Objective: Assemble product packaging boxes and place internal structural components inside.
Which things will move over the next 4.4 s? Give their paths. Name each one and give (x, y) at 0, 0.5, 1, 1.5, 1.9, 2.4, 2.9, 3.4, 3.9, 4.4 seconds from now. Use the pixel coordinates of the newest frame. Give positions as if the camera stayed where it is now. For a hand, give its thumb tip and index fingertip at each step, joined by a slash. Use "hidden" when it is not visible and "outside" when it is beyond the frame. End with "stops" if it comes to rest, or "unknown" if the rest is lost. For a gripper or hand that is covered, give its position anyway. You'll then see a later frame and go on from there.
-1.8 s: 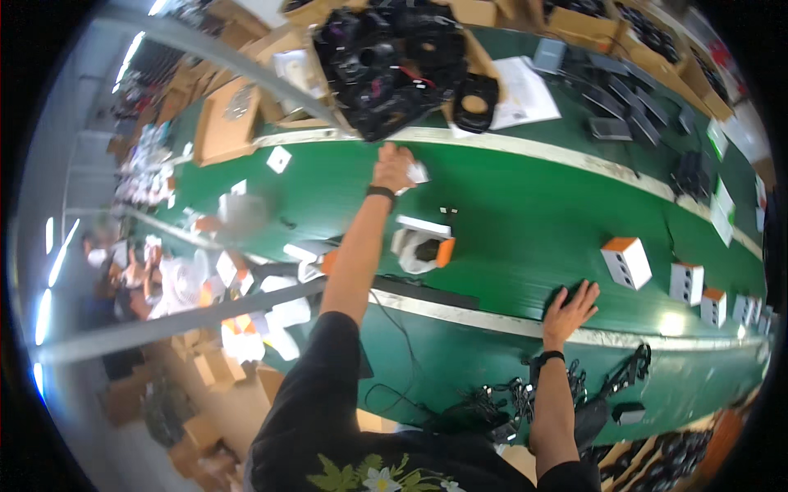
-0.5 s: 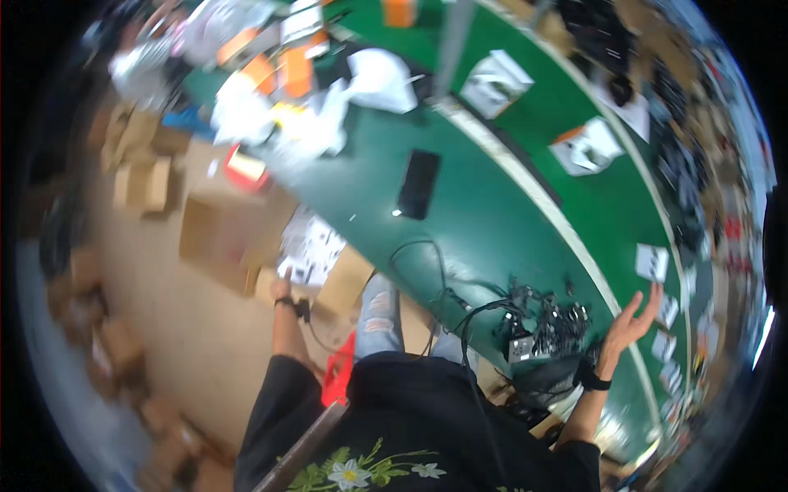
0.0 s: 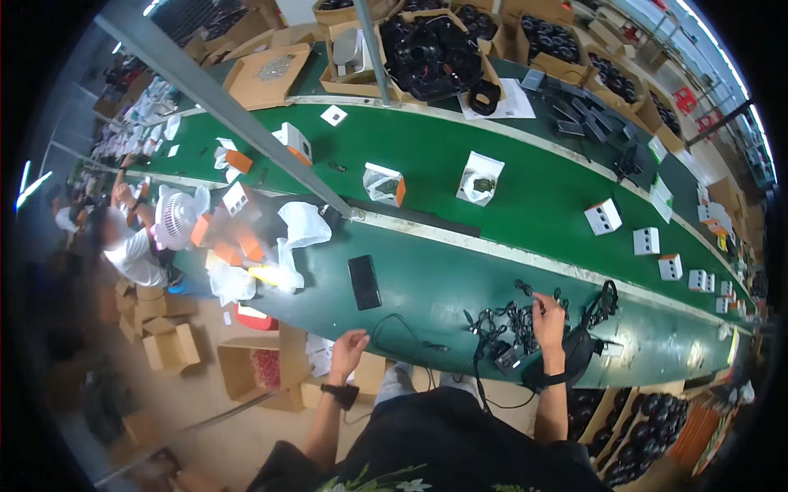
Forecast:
white and orange product box: (479, 180) (479, 180) (479, 180) (511, 176) (521, 181) (533, 175) (541, 174) (596, 175) stops
white and orange product box: (384, 184) (384, 184) (384, 184) (384, 184) (384, 184) (384, 184) (384, 184) (384, 184) (458, 197) (465, 193)
small coiled black cable: hidden (524, 284) (515, 232) (511, 191) hidden hidden hidden hidden hidden hidden
small coiled black cable: (539, 155) (539, 155) (539, 155) (539, 155) (539, 155) (539, 155) (539, 155) (540, 167) (536, 188) hidden
left hand: (368, 339)/(364, 334) (455, 226)/(451, 201) (482, 191)/(489, 184) (495, 195)/(494, 184) (504, 196)/(503, 166) (508, 206)/(520, 193) (508, 223)/(521, 199) (432, 205)/(424, 179) (454, 204)/(444, 184) (458, 209)/(449, 186)
right hand: (539, 304)/(538, 296) (528, 294)/(528, 283) (513, 237)/(517, 225) (507, 196)/(508, 185) (509, 210)/(517, 200) (526, 215)/(527, 204) (534, 217)/(546, 203) (533, 185)/(547, 188) (535, 213)/(541, 207) (474, 210)/(471, 203)

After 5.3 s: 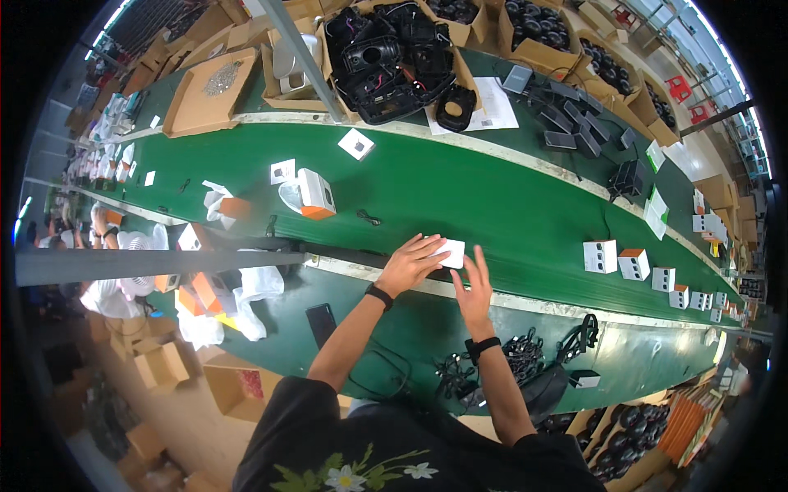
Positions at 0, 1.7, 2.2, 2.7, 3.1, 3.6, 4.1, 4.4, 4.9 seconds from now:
white and orange product box: (447, 255) (484, 255) (494, 258) (491, 359) (471, 491) outside outside outside outside
left hand: (441, 268)/(453, 252) (480, 253)/(487, 244) (487, 258)/(495, 249) (488, 353)/(497, 322) (457, 479)/(459, 441) outside/(424, 490) outside outside outside
right hand: (458, 270)/(464, 260) (491, 256)/(496, 235) (492, 256)/(509, 234) (497, 336)/(523, 292) (485, 443)/(518, 415) (464, 474)/(482, 434) (465, 477)/(473, 452) (465, 483)/(469, 449) (471, 461)/(472, 422)

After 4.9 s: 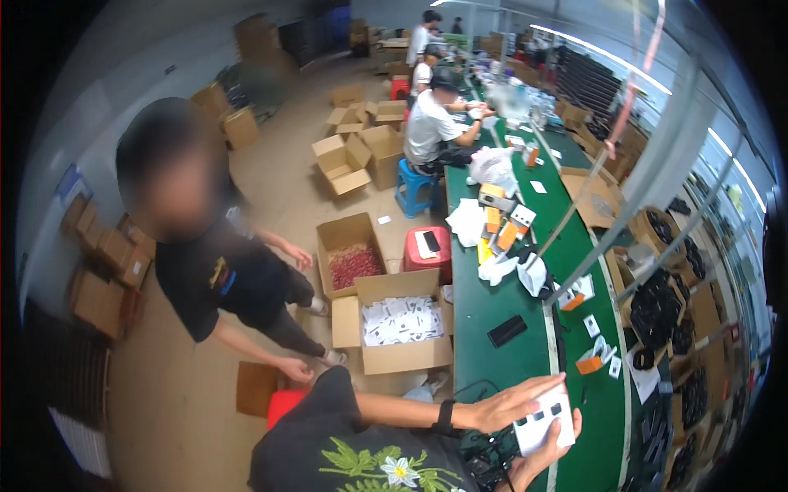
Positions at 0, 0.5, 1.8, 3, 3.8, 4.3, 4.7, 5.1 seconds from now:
white and orange product box: (544, 419) (571, 408) (500, 441) outside stops
white and orange product box: (593, 358) (593, 358) (593, 358) (589, 398) (595, 409) (594, 413) (596, 417) (594, 420)
small coiled black cable: (582, 396) (582, 396) (582, 396) (580, 423) (591, 406) hidden hidden hidden
left hand: (540, 415)/(564, 379) (537, 416)/(559, 389) (547, 409)/(569, 402) (583, 396)/(586, 389) (584, 400)/(591, 404) (591, 406)/(602, 402) (583, 417)/(593, 421) (579, 418)/(587, 424)
right hand: (567, 421)/(581, 410) (586, 412)/(585, 397) (544, 437)/(564, 423) (575, 426)/(580, 426) (591, 412)/(598, 409) (578, 421)/(592, 420) (577, 431)/(583, 433) (578, 433)/(586, 430)

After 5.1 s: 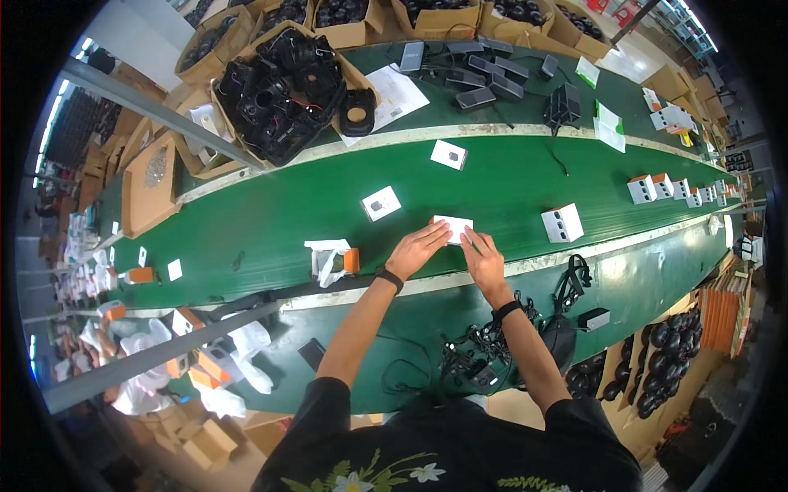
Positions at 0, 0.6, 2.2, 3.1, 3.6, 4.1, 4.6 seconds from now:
white and orange product box: (452, 230) (464, 226) (566, 182) stops
white and orange product box: (332, 261) (332, 261) (372, 248) (397, 246) (405, 252) (417, 244) (433, 255)
small coiled black cable: hidden hidden (369, 255) (398, 248) (409, 258) hidden hidden
left hand: (442, 245)/(454, 232) (442, 238)/(454, 231) (383, 266)/(382, 256) (384, 258)/(382, 247) (401, 266)/(399, 245) (412, 259)/(414, 240) (430, 270)/(436, 249)
right hand: (467, 247)/(464, 235) (478, 249)/(472, 233) (383, 255)/(382, 248) (402, 255)/(403, 247) (411, 267)/(425, 245) (423, 263)/(423, 251) (444, 272)/(443, 261)

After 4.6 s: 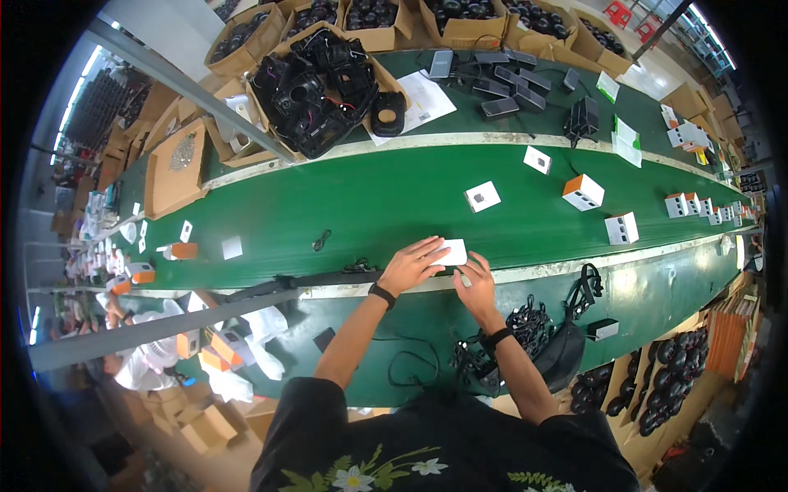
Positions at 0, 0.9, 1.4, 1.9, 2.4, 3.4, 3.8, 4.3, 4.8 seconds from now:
white and orange product box: (449, 253) (460, 249) (474, 250) (572, 231) (610, 221) stops
white paper leaflet: (537, 160) (537, 160) (537, 160) (537, 160) (547, 160) (526, 179) (431, 301) (363, 398) hidden
white paper leaflet: (483, 197) (483, 197) (483, 197) (483, 197) (503, 198) (438, 283) (431, 302) (365, 392) hidden
white paper leaflet: hidden hidden (448, 248) (461, 255) (513, 203) (447, 340) (431, 417) (356, 430) hidden
left hand: (446, 267)/(452, 247) (449, 265)/(454, 239) (467, 255)/(462, 235) (452, 266)/(467, 244) (519, 208)/(509, 181) (472, 337)/(449, 320) (457, 414)/(439, 399) (351, 427)/(348, 430) (347, 412)/(344, 415)
right hand: (459, 271)/(458, 260) (474, 274)/(465, 251) (475, 265)/(473, 235) (570, 247)/(578, 217) (547, 173)/(557, 156) (546, 198)/(547, 195) (452, 362)/(444, 352) (506, 371)/(497, 351) (612, 403)/(613, 377)

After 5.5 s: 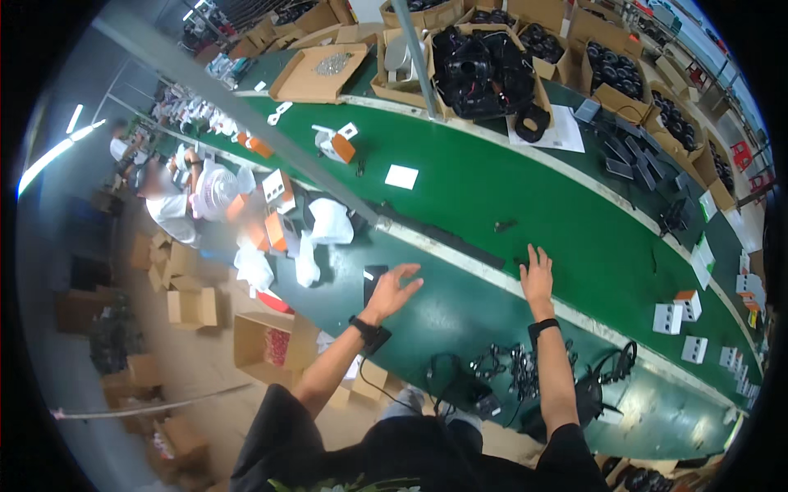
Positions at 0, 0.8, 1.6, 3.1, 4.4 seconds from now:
plain white paper leaflet: (401, 177) (387, 147) (370, 145) (403, 378) (305, 367)
white paper leaflet: (348, 130) (348, 130) (374, 140) (347, 424) (294, 369)
left hand: (424, 281)/(417, 266) (391, 154)/(373, 141) (363, 147)/(365, 136) (424, 365)/(416, 354) (314, 357)/(309, 365)
right hand: (525, 266)/(533, 246) (533, 267)/(535, 261) (536, 272)/(537, 263) (421, 337)/(426, 359) (495, 400)/(484, 407)

